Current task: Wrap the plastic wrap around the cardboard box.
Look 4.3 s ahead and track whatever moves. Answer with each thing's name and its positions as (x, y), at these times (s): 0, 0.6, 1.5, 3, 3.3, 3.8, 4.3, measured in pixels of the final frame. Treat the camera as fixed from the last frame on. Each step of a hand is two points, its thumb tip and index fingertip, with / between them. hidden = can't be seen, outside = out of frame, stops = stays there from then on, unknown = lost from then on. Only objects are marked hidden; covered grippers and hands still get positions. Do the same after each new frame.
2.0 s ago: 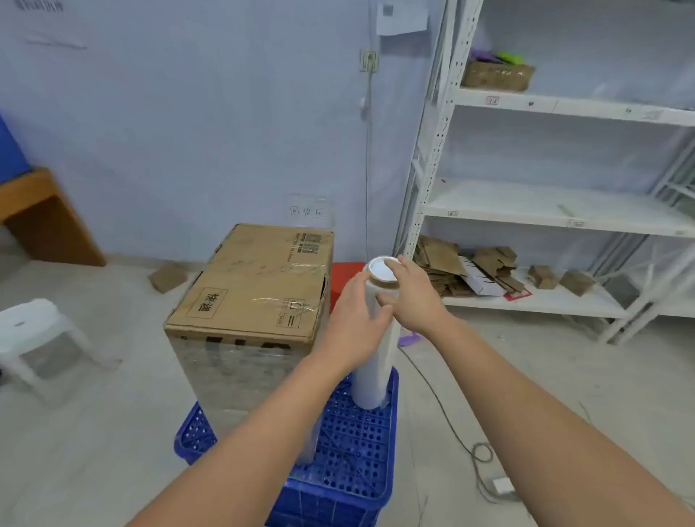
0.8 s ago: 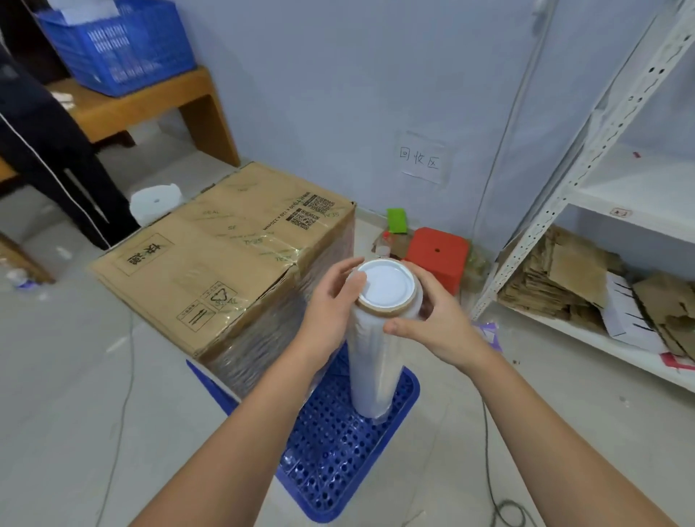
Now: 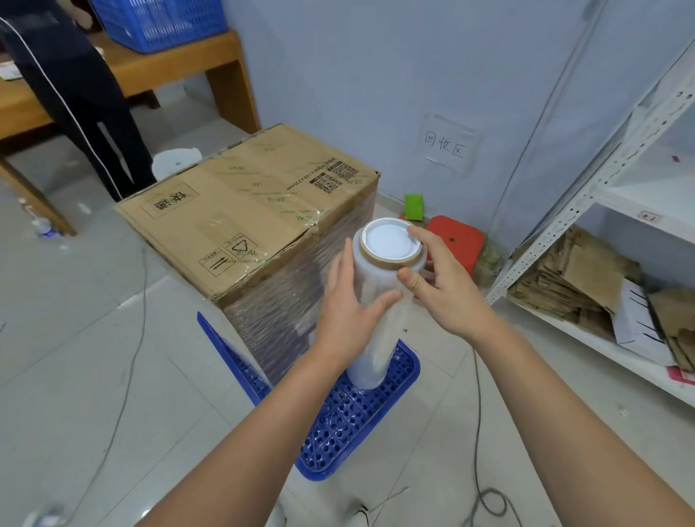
roll of clear plastic wrap: (381, 306) (363, 305) (360, 309) (359, 313) stops
left hand: (404, 289)/(349, 237) (347, 286)/(335, 263) (343, 288)/(341, 293) (331, 302)/(339, 304) (323, 306)/(333, 308) (321, 319)/(330, 317) (317, 322)/(326, 322)
right hand: (396, 266)/(405, 225) (366, 268)/(386, 234) (363, 272)/(389, 238) (359, 265)/(388, 258) (353, 266)/(386, 260) (349, 262)/(382, 250) (345, 261)/(353, 222)

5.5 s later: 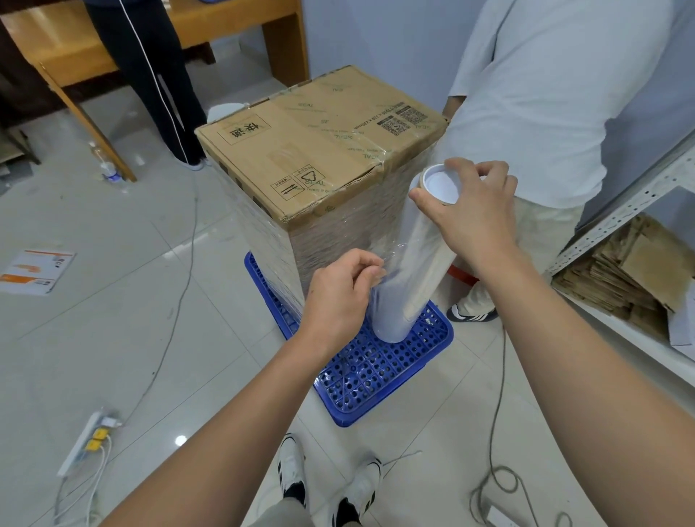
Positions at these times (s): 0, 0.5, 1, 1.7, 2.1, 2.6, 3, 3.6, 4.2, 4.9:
left hand: (372, 267)/(382, 265) (367, 265)/(376, 264) (370, 271)/(371, 260) (374, 296)/(373, 300) (373, 319)/(378, 310) (372, 323)/(363, 325) (369, 340)/(367, 340) (371, 355)/(361, 368) (344, 371)/(350, 370) (324, 363)/(331, 366)
right hand: (413, 187)/(444, 162) (411, 198)/(437, 168) (382, 255)/(388, 249) (385, 244)/(392, 239) (380, 242)/(390, 240) (379, 240)/(389, 237) (378, 237)/(386, 238) (382, 231)/(390, 231) (375, 237)/(386, 236) (372, 225)/(384, 222)

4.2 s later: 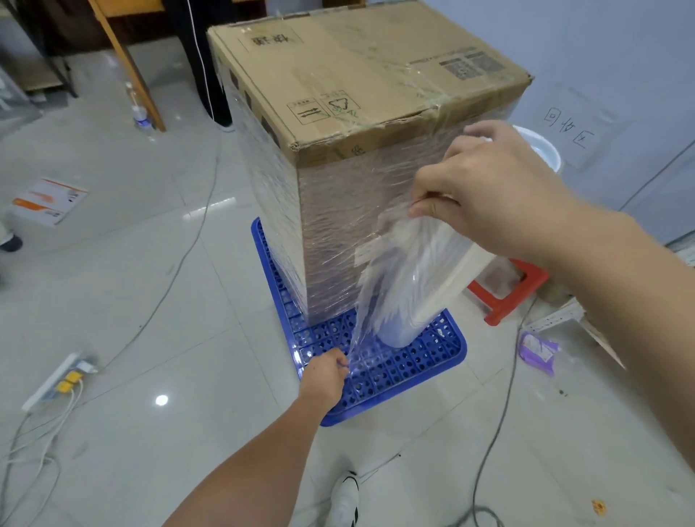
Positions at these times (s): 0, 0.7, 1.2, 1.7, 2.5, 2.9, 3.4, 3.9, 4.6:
roll of clear plastic wrap: (453, 252) (447, 253) (429, 260) (416, 265) (401, 268) (398, 265) (399, 268) (365, 263) (352, 251)
left hand: (335, 367)/(342, 367) (314, 353)/(322, 358) (277, 337)/(288, 342) (262, 326)/(270, 331) (259, 304)/(265, 305) (270, 294)/(278, 297) (294, 295)/(286, 284) (283, 252)/(300, 252) (255, 124)/(246, 140)
right hand: (410, 200)/(424, 203) (409, 185)/(425, 184) (376, 184)/(384, 189) (317, 203)/(334, 208) (268, 186)/(300, 186) (267, 169)/(288, 170) (268, 162)/(277, 152) (278, 147)/(265, 136) (252, 139)/(255, 133)

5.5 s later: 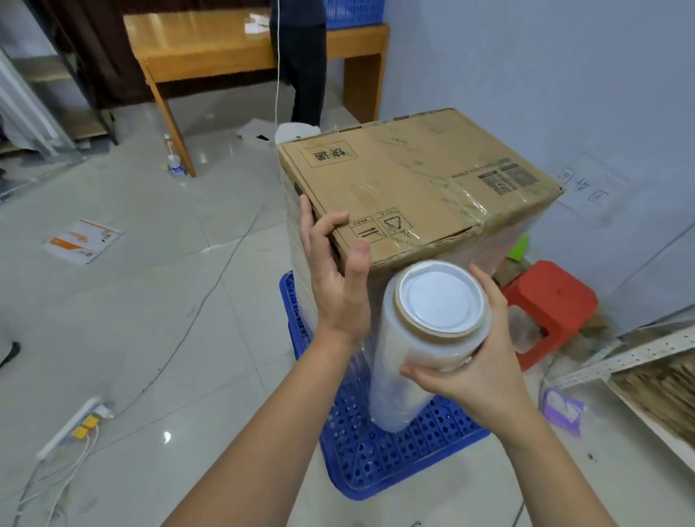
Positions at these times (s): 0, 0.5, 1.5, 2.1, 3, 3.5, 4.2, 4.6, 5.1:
roll of clear plastic wrap: (418, 348) (471, 341) (507, 311) (513, 312) (488, 321) (481, 319) (516, 303) (536, 322) (528, 329)
left hand: (364, 239)/(356, 218) (360, 243)/(355, 218) (362, 251)/(360, 223) (359, 250)/(359, 222) (338, 241)/(338, 210) (396, 241)/(346, 205) (371, 258)/(333, 193) (391, 273)/(360, 205) (403, 295)/(364, 212)
right hand: (405, 378)/(464, 272) (464, 345)/(543, 279) (507, 336)/(547, 252) (521, 313)/(556, 260) (500, 338)/(516, 253) (486, 335)/(547, 292) (510, 293)/(594, 254) (536, 327)/(606, 284) (516, 355)/(571, 280)

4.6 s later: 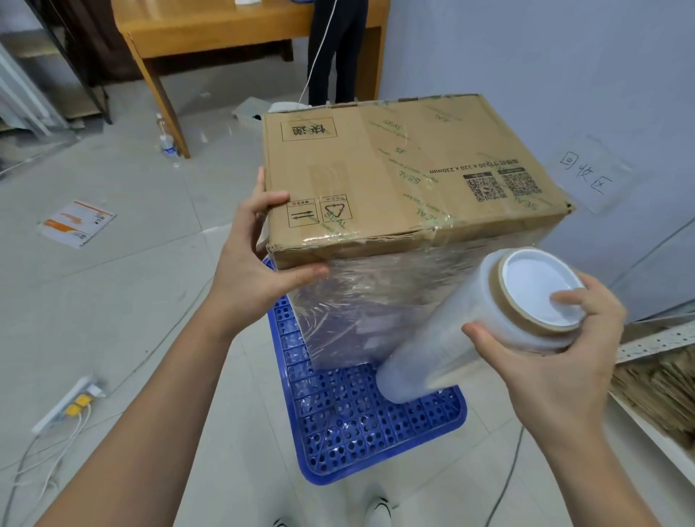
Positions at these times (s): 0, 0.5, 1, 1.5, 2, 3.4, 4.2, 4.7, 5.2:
roll of clear plastic wrap: (476, 328) (462, 337) (459, 348) (470, 330) (462, 325) (470, 326) (488, 316) (486, 303) (475, 307)
left hand: (326, 272)/(293, 198) (340, 295)/(295, 205) (305, 302)/(252, 217) (272, 294)/(224, 207) (282, 287)/(227, 200) (412, 256)/(426, 161) (392, 254)/(409, 162) stops
right hand: (474, 334)/(551, 289) (450, 364)/(510, 285) (450, 379)/(518, 315) (455, 326)/(545, 274) (469, 321)/(550, 282) (466, 342)/(536, 270) (469, 317)/(556, 279) (468, 305)/(553, 270) (482, 319)/(549, 266)

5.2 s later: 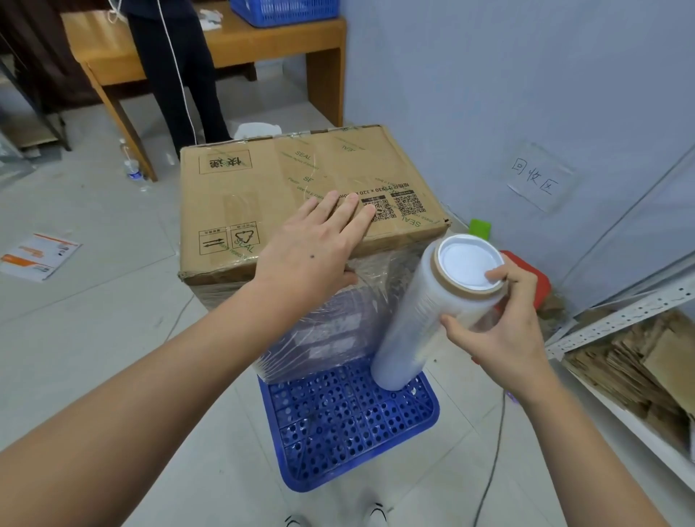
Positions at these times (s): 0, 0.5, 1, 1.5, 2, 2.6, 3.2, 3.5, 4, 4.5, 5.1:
roll of clear plastic wrap: (434, 312) (443, 314) (462, 309) (460, 305) (463, 295) (474, 283) (482, 278) (482, 275) (473, 272) (477, 278) (483, 270)
left hand: (361, 271)/(369, 192) (369, 283)/(370, 195) (404, 198)/(371, 207) (404, 202)/(366, 172) (392, 202)/(360, 173) (389, 215)/(357, 187) (390, 216)/(358, 187) (388, 213)/(357, 185) (387, 214)/(358, 184) (398, 218)/(365, 188) (445, 202)/(375, 174)
right hand: (442, 321)/(489, 273) (450, 327)/(453, 231) (464, 324)/(466, 257) (466, 320)/(470, 257) (467, 310)/(486, 249) (475, 299)/(499, 239) (483, 273)/(529, 226) (480, 289)/(506, 231) (473, 276)/(499, 222) (505, 299)/(500, 234) (501, 291)/(472, 206)

